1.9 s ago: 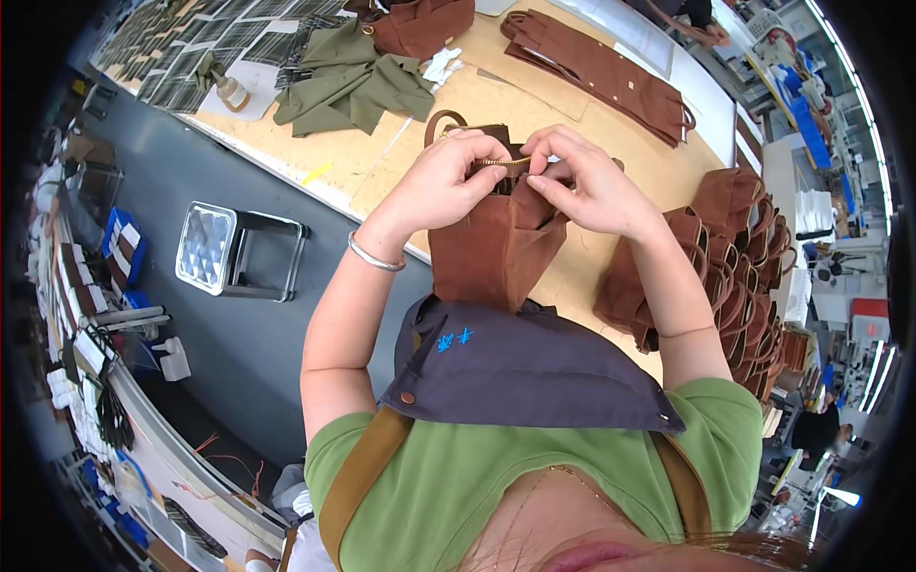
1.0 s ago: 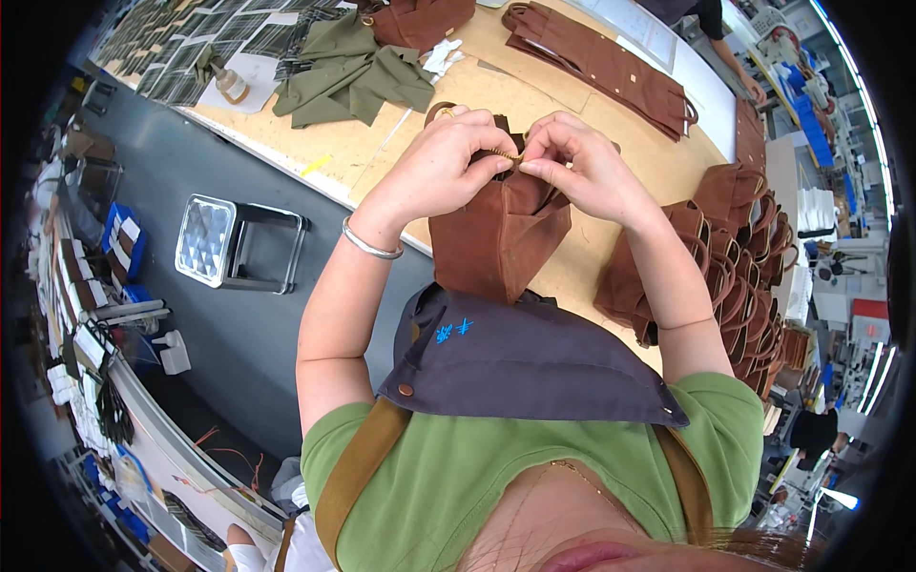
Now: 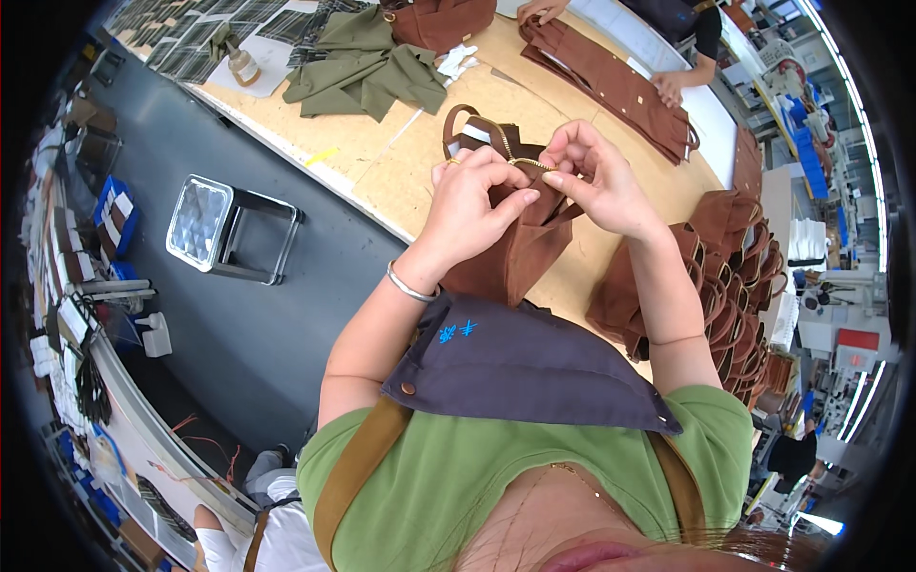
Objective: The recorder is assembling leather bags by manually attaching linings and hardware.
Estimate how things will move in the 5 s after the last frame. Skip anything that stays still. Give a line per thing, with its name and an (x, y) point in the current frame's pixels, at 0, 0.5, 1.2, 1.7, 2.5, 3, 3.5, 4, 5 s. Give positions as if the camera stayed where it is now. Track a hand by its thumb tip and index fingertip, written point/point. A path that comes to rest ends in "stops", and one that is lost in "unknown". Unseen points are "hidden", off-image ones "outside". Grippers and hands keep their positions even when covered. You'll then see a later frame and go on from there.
brown leather handbag with gold zipper: (511, 217) (513, 218) (498, 203) (489, 174) (490, 165) (507, 228) stops
left hand: (528, 197)/(518, 190) (534, 194)/(521, 191) (427, 177)/(426, 172) (489, 197)/(485, 194) (480, 225)/(481, 219) (476, 211)/(481, 196) (479, 219)/(475, 196) (478, 215)/(470, 199) (469, 201)/(464, 188)
right hand: (546, 177)/(549, 152) (546, 181)/(548, 155) (565, 194)/(559, 149) (554, 216)/(543, 201) (500, 198)/(493, 192) (503, 186)/(500, 181) (510, 201)/(503, 197) (514, 207)/(504, 203) (501, 216)/(505, 216)

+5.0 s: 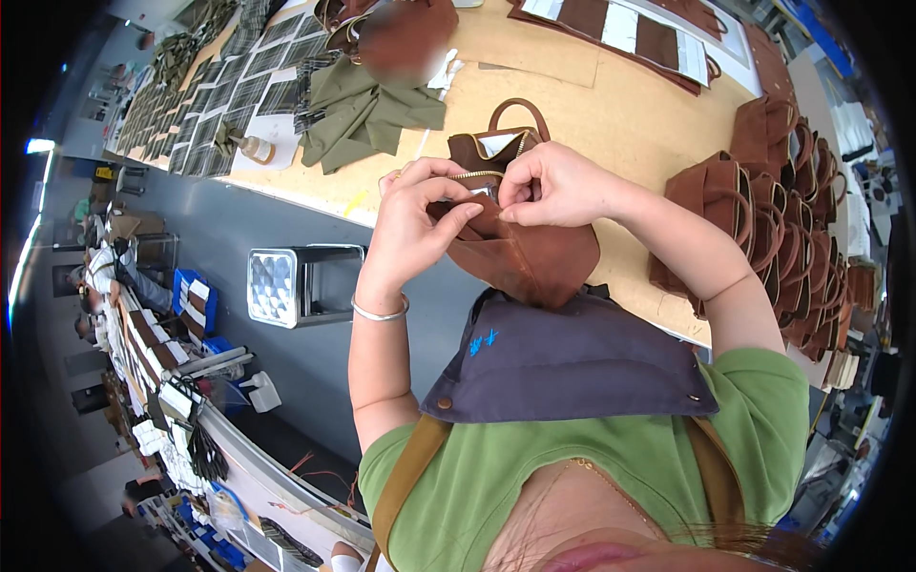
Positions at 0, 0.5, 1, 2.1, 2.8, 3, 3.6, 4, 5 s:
left hand: (475, 215)/(466, 205) (469, 200)/(458, 194) (478, 196)/(468, 189) (481, 194)/(472, 193) (485, 192)/(475, 192) (484, 192)/(476, 192) (484, 192)/(471, 192) (479, 197)/(469, 191) (466, 206)/(460, 201)
right hand: (509, 219)/(515, 217) (498, 176)/(496, 174) (495, 176)/(499, 171) (498, 173)/(500, 175) (499, 177)/(500, 175) (501, 178)/(500, 175) (498, 178)/(500, 180) (494, 180)/(495, 181) (487, 225)/(500, 215)

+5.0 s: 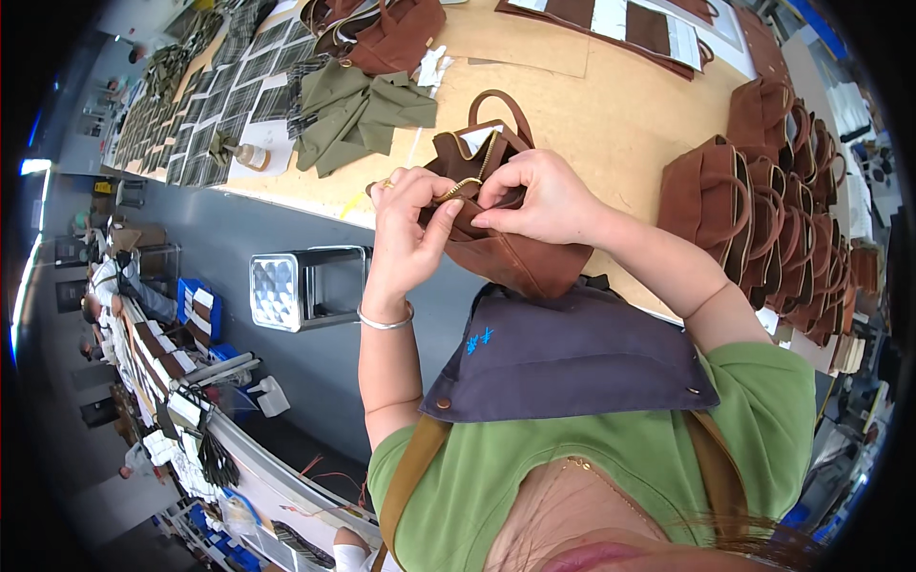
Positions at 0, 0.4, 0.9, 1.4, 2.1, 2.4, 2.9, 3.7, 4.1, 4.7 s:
left hand: (457, 204)/(450, 199) (460, 206)/(453, 199) (460, 205)/(452, 202) (450, 202)/(447, 201) (455, 194)/(452, 186) (444, 185)/(442, 168) (488, 210)/(486, 201) (481, 197)/(477, 190) (478, 204)/(473, 187) (472, 199)/(474, 179)
right hand: (479, 222)/(492, 210) (476, 212)/(487, 205) (471, 217)/(484, 208) (476, 221)/(485, 209) (521, 169)/(520, 165) (534, 186)/(521, 184) (521, 184)/(521, 186) (519, 181)/(514, 181) (515, 177)/(510, 178) (502, 200)/(515, 192)

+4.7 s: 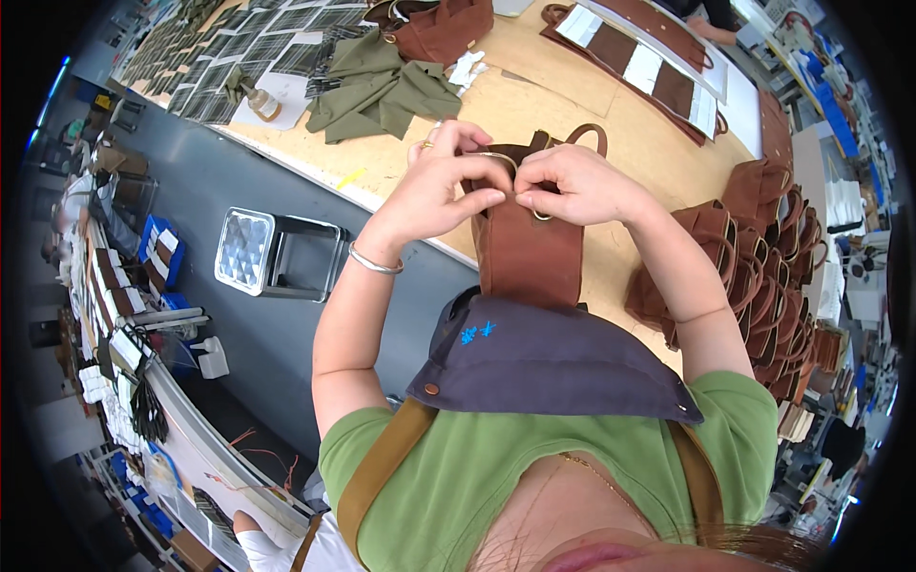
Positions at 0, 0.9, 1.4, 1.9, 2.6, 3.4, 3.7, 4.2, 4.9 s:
brown leather handbag with gold zipper: (527, 229) (492, 219) (516, 187) (518, 181) (747, 121) (732, 187) (726, 175) stops
brown leather handbag with gold zipper: (442, 29) (442, 29) (442, 29) (442, 29) (442, 29) (442, 29) (442, 29) (432, 22) (495, 191)
left hand: (493, 199)/(500, 180) (434, 160)/(436, 145) (454, 227)/(464, 202) (478, 221)/(474, 175) (471, 235)/(475, 222) (438, 210)/(427, 196) (455, 211)/(442, 197) (464, 213)/(448, 199) (481, 260)/(447, 220)
right hand: (523, 207)/(533, 203) (555, 270)/(549, 265) (594, 167)/(586, 149) (560, 179)/(573, 166) (755, 118)/(763, 116) (742, 165)/(766, 161) (558, 62)/(556, 37) outside (586, 200)/(587, 186)

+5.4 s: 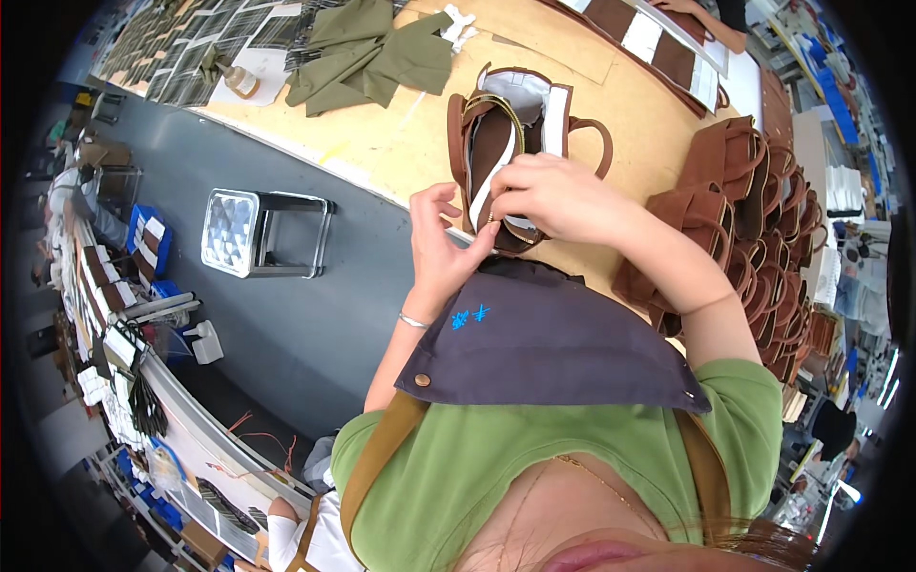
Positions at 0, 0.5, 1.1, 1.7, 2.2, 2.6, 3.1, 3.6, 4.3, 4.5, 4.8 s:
brown leather handbag with gold zipper: (510, 154) (510, 152) (501, 144) (514, 195) (526, 198) (535, 197) stops
left hand: (478, 224)/(452, 185) (474, 200)/(468, 174) (511, 222)/(509, 216) (512, 187)/(506, 176) (526, 183)/(514, 175) (538, 185)/(522, 177) (538, 189)/(521, 183) (538, 190)/(520, 186) (537, 190)/(518, 190) stops
right hand: (527, 209)/(506, 208) (514, 195)/(509, 193) (521, 178)/(515, 164) (533, 148)/(534, 151) (553, 152)/(540, 163) (566, 157)/(548, 166) (581, 162)/(553, 169) (584, 169)/(554, 176) (560, 166)/(544, 175) stops

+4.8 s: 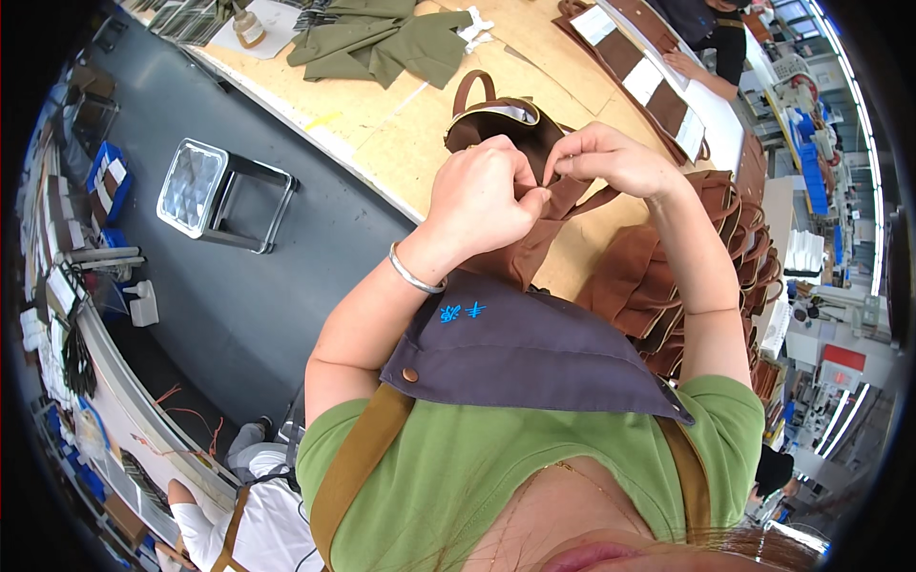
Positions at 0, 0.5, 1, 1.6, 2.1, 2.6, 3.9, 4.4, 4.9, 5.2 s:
left hand: (536, 196)/(516, 194) (534, 196)/(517, 192) (524, 199)/(525, 178) (524, 205)/(520, 186) (520, 204)/(521, 189) (531, 190)/(518, 168) (532, 171)/(518, 171) (523, 178)/(516, 170) (513, 169)/(513, 166) (413, 150)/(431, 141)
right hand: (559, 174)/(550, 183) (555, 194)/(549, 192) (549, 194)/(542, 191) (544, 199)/(540, 190) (543, 200)/(540, 193) (550, 164)/(531, 150) (539, 167)/(539, 162) (533, 164)/(531, 159) (522, 161)/(522, 158) (524, 189)/(530, 180)

